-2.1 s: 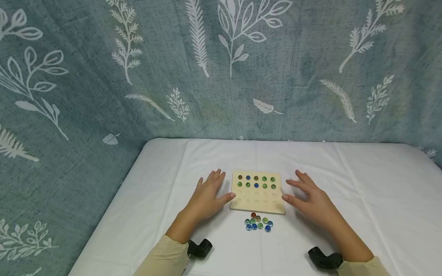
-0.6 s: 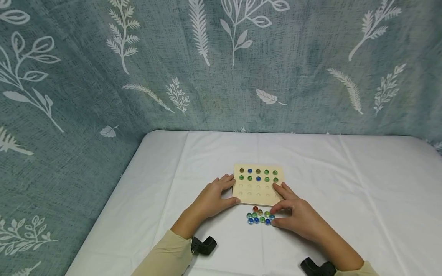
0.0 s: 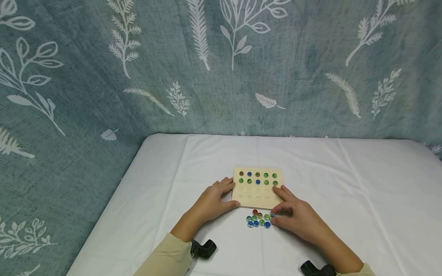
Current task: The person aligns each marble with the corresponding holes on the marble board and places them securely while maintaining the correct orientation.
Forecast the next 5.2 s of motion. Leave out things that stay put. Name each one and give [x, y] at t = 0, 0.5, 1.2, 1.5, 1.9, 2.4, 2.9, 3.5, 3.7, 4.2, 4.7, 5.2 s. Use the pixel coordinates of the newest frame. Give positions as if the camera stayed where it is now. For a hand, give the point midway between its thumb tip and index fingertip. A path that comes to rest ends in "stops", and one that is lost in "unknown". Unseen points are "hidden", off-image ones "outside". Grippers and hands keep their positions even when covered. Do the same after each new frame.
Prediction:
light blue glass marble: [273, 216] [283, 192] [277, 189] stops
right hand: [273, 215] [284, 190] [279, 187] [278, 188] [278, 188] [278, 188] [278, 188] [278, 188] [280, 186] [273, 196] [269, 213] [269, 217]

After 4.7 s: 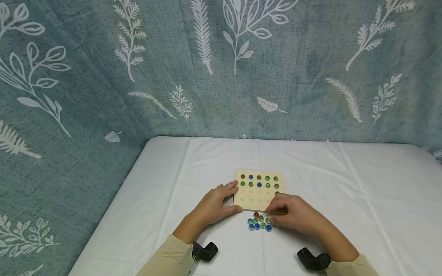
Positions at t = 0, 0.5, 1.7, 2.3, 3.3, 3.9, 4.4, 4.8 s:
yellow-green glass marble: [268, 220] [268, 219] [268, 215] [277, 183] [270, 190] stops
right hand: [270, 215] [270, 219] [268, 213] [277, 182] [271, 189] stops

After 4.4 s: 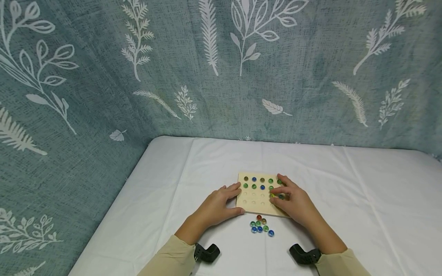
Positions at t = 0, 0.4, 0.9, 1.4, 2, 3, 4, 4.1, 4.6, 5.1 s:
amber glass marble: [264, 222] [264, 222] [264, 222] [264, 222] [264, 221] [263, 217] [265, 190] [264, 191] stops
right hand: [273, 194] [273, 193] [273, 191] [266, 214] [266, 219] [266, 216] [267, 190] [266, 191] [265, 193] unknown

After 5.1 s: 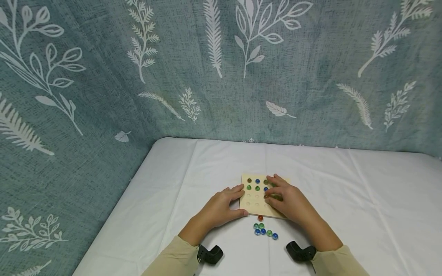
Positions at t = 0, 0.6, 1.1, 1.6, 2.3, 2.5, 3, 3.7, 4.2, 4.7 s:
red glass marble: [260, 219] [260, 219] [260, 219] [260, 219] [260, 217] [259, 217] [259, 205] [256, 197] stops

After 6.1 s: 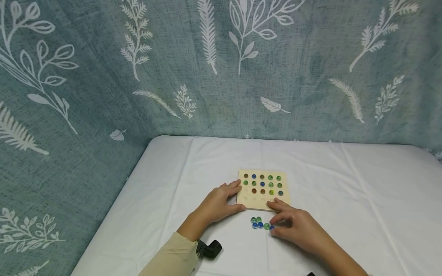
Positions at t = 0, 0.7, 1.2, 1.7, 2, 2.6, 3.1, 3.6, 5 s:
dark blue glass marble: [272, 228] [272, 228] [272, 228] [272, 228] [273, 228] [260, 200] [246, 189] stops
right hand: [271, 225] [271, 227] [272, 227] [272, 227] [272, 226] [261, 200] [248, 187] [247, 188] [270, 211]

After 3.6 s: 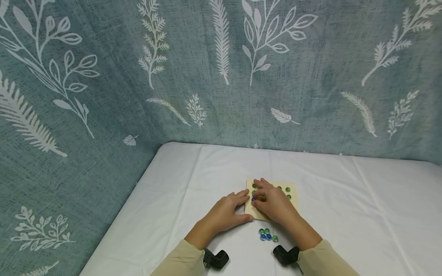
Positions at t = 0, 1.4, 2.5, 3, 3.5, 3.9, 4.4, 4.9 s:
green glass marble: [275, 238] [275, 238] [276, 238] [276, 237] [277, 237] [276, 234] [292, 216] [294, 211]
right hand: [256, 198] [279, 222] [277, 236] [277, 236] [277, 235] [277, 232] [292, 213] [295, 209]

